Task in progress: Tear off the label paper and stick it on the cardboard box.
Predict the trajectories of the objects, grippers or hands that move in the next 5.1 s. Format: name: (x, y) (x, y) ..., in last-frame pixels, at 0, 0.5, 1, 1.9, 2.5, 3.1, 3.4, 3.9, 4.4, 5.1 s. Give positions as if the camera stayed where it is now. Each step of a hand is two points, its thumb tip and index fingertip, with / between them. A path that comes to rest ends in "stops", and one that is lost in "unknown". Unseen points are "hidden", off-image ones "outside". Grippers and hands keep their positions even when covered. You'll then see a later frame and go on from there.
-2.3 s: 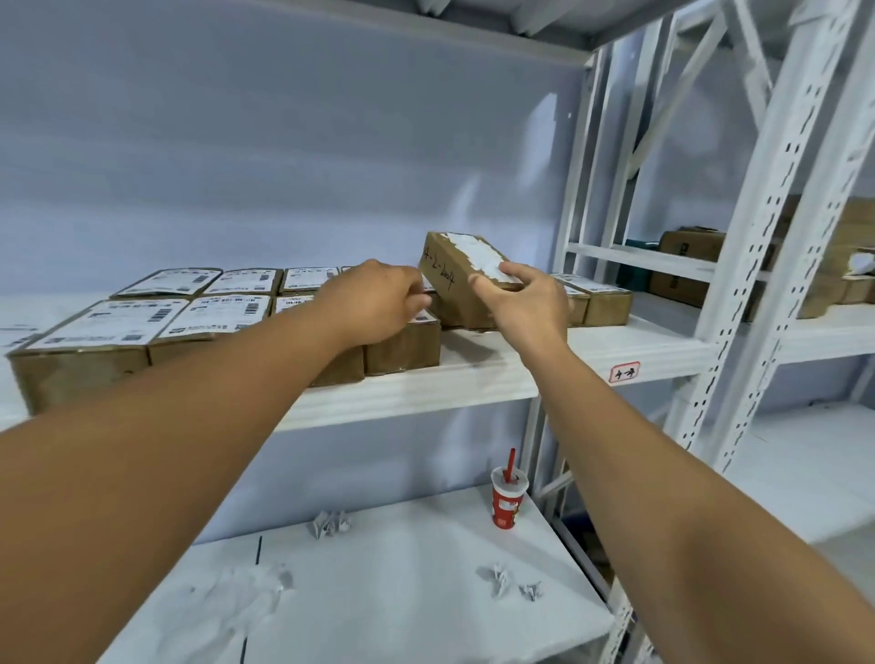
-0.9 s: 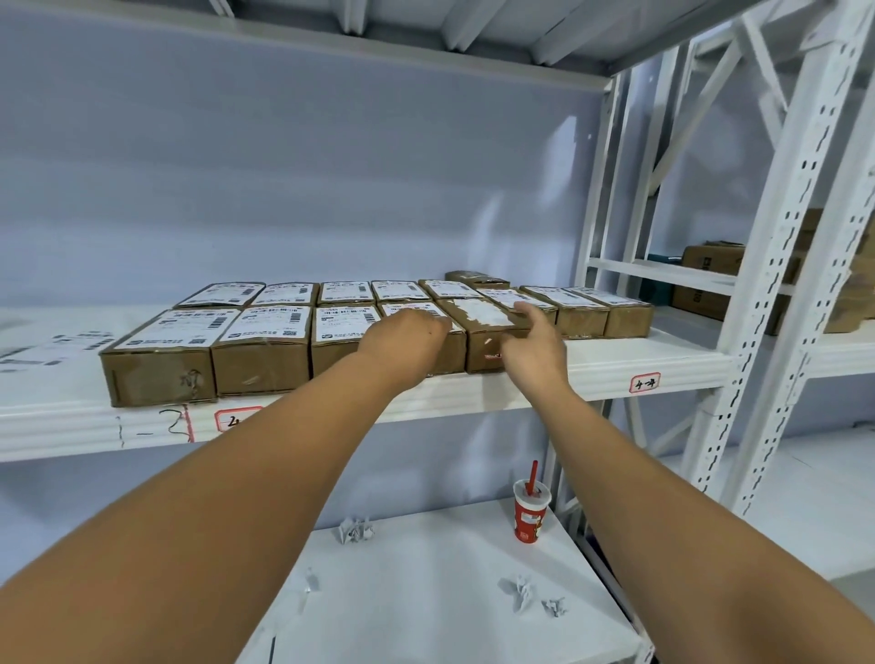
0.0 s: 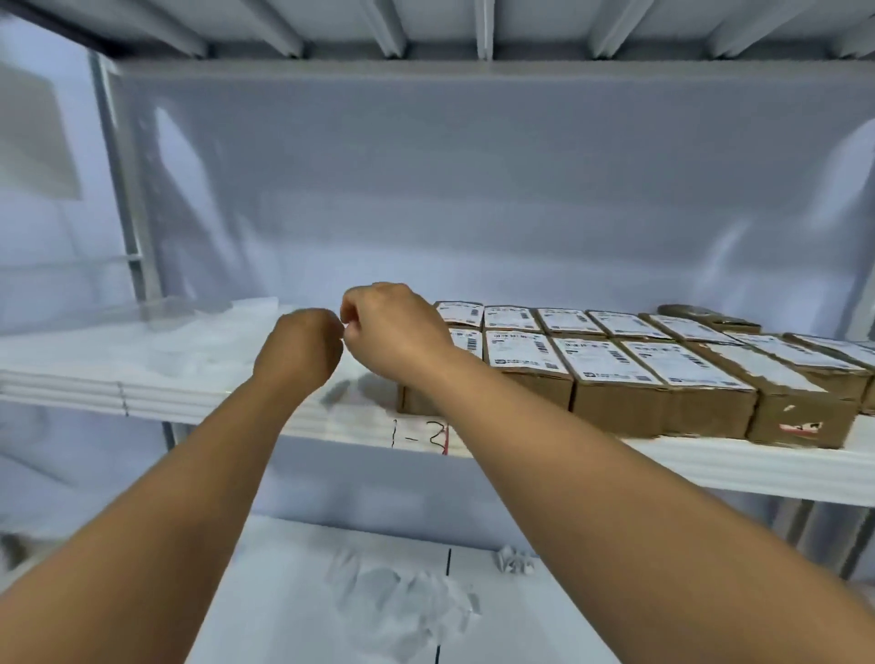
white printed shipping label: hidden (312, 346) (317, 347) (277, 319) (294, 324) (298, 321) (301, 321) (290, 341) (279, 307) (300, 327)
left hand: (322, 337)/(334, 346) (295, 365)/(295, 385) (292, 364)/(299, 380) (278, 320)/(300, 348) (273, 327)/(286, 328) (274, 327)/(296, 338) (279, 339)/(294, 346) (283, 341)/(289, 351) (294, 336)/(302, 347) (228, 335)/(225, 338)
right hand: (357, 318)/(347, 314) (315, 360)/(320, 341) (314, 360)/(332, 358) (299, 320)/(288, 309) (303, 335)/(301, 317) (304, 337)/(297, 322) (304, 339)/(297, 324) (279, 340)/(274, 340) (286, 332)/(276, 342) (333, 321)/(319, 335)

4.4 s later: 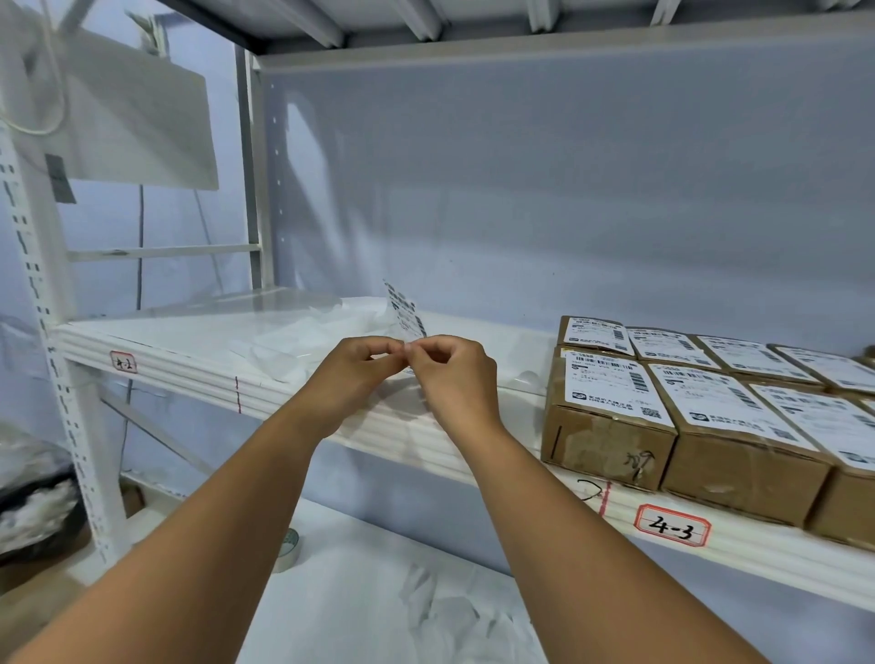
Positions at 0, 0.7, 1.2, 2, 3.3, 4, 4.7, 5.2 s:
white printed shipping label: (405, 314) (423, 338) (417, 328) (438, 280) (599, 226) outside outside outside
translucent label backing paper: hidden (378, 332) (294, 310) (373, 328) hidden hidden hidden hidden
left hand: (417, 349)/(426, 363) (346, 339)/(344, 344) (255, 327)/(257, 320) (344, 347)/(352, 350) (560, 217)/(552, 177) outside outside outside
right hand: (408, 342)/(397, 353) (459, 333)/(444, 349) (484, 332)/(463, 339) (476, 324)/(462, 330) (634, 243)/(636, 217) outside outside outside

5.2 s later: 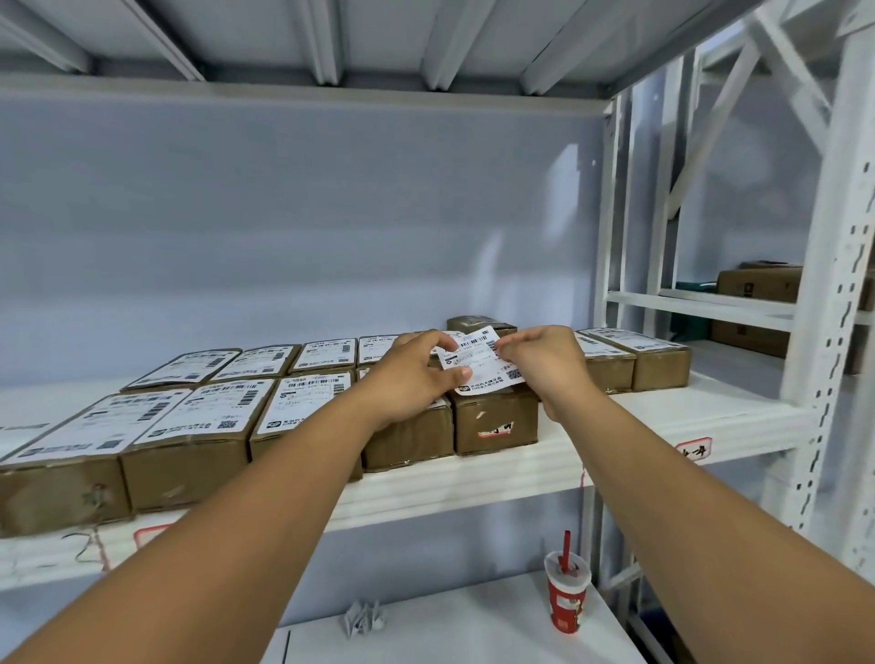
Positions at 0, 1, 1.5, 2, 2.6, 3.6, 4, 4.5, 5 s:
white printed shipping label: (480, 361) (482, 367) (480, 367) (480, 372) (487, 377) (468, 367) stops
left hand: (470, 365)/(461, 346) (477, 377)/(467, 365) (477, 380)/(471, 379) (478, 380)/(471, 381) (477, 379)/(471, 383) (468, 373)/(469, 378) (449, 358)/(446, 360) (414, 361)/(427, 360) (414, 362)/(429, 361)
right hand: (497, 349)/(490, 345) (500, 350)/(488, 347) (492, 364)/(486, 354) (489, 369)/(478, 368) (491, 370)/(481, 363) (515, 358)/(503, 371) (533, 325)/(517, 338) (469, 329)/(488, 328) (462, 322)/(494, 308)

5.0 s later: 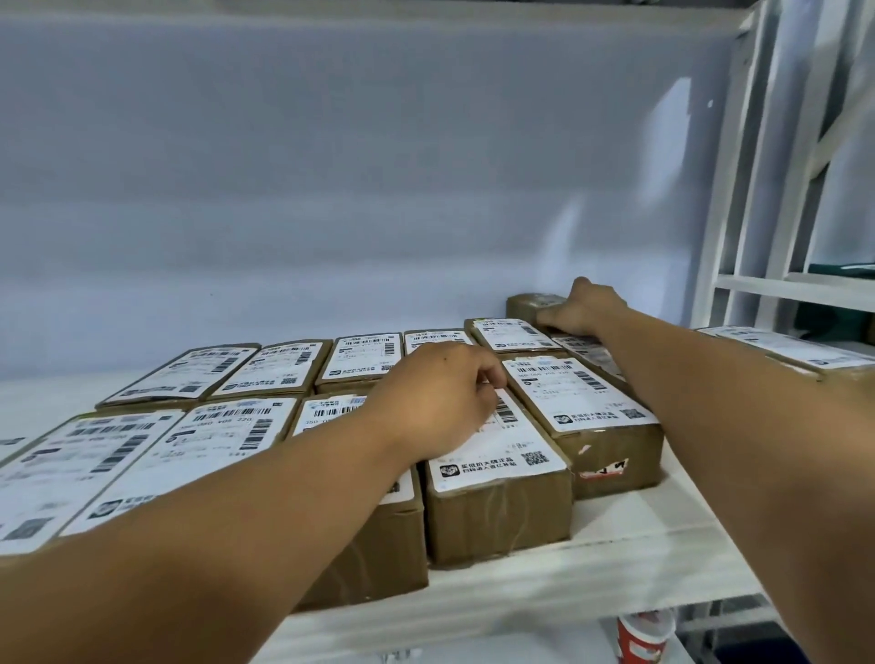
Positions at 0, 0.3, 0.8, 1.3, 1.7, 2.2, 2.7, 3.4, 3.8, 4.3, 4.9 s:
taped cardboard box with label residue: (543, 311) (552, 277) (643, 262) (824, 334) (774, 319) (733, 310) (771, 378) (731, 429) (672, 412) (668, 400) (703, 408)
left hand: (490, 378)/(509, 376) (483, 375)/(505, 377) (506, 369)/(524, 355) (690, 407)/(667, 417) (680, 374)/(630, 379) (750, 317)/(770, 333) (819, 450)/outside (858, 561)/outside (702, 463)/(686, 411) (602, 460)/(611, 386) (556, 401)/(555, 348)
right hand: (534, 314)/(574, 297) (553, 271)/(593, 253) (670, 272)/(728, 228) outside outside (835, 291)/outside (872, 394)/outside (808, 472)/(869, 433) (701, 449)/(741, 395) (693, 448)/(730, 395) (627, 394)/(631, 332)

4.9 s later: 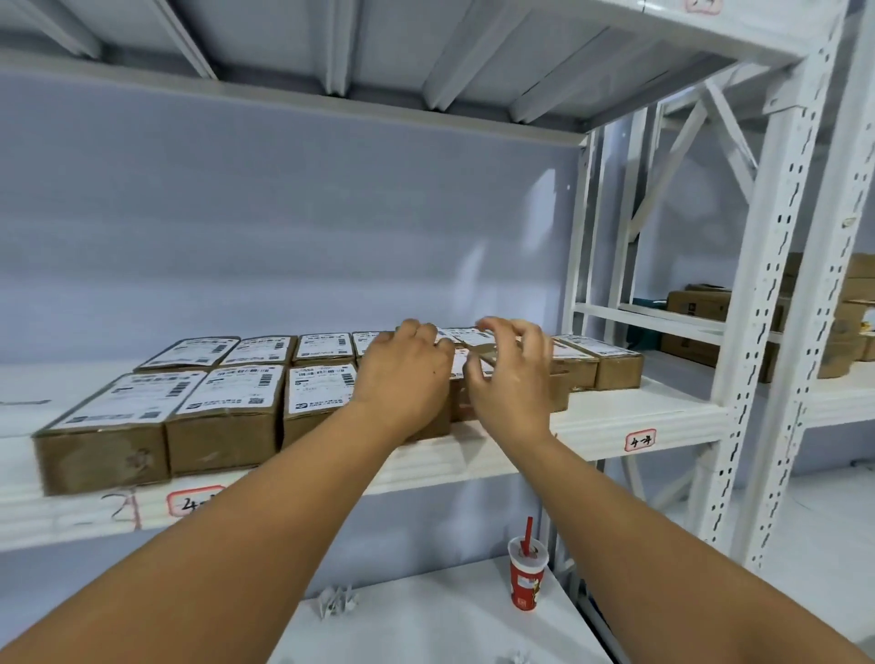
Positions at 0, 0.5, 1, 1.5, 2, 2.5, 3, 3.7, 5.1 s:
left hand: (439, 355)/(442, 331) (78, 351)/(108, 329) outside outside outside outside outside outside outside
right hand: (474, 353)/(479, 324) (141, 339)/(142, 319) outside outside (4, 390)/(10, 343) outside outside outside (79, 354)/(57, 354)

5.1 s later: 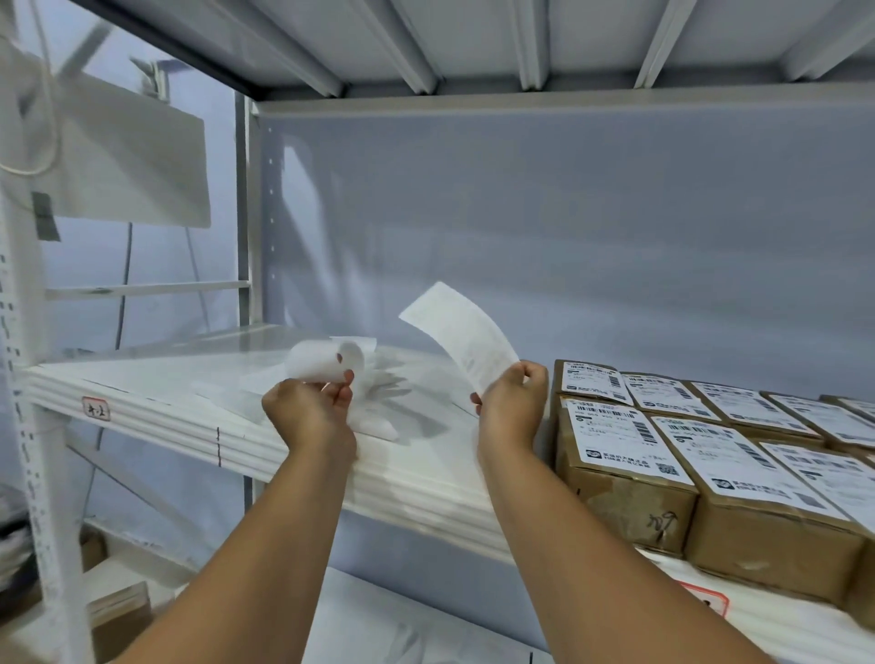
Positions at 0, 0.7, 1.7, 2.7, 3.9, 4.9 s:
white printed shipping label: (462, 335) (448, 338) (436, 296) (684, 316) outside outside
left hand: (307, 397)/(321, 368) (361, 355)/(374, 352) (450, 319)/(444, 305) (589, 270)/(594, 286) outside outside
right hand: (519, 367)/(504, 364) (510, 345)/(474, 374) (460, 371)/(480, 321) (776, 312)/(776, 263) outside outside

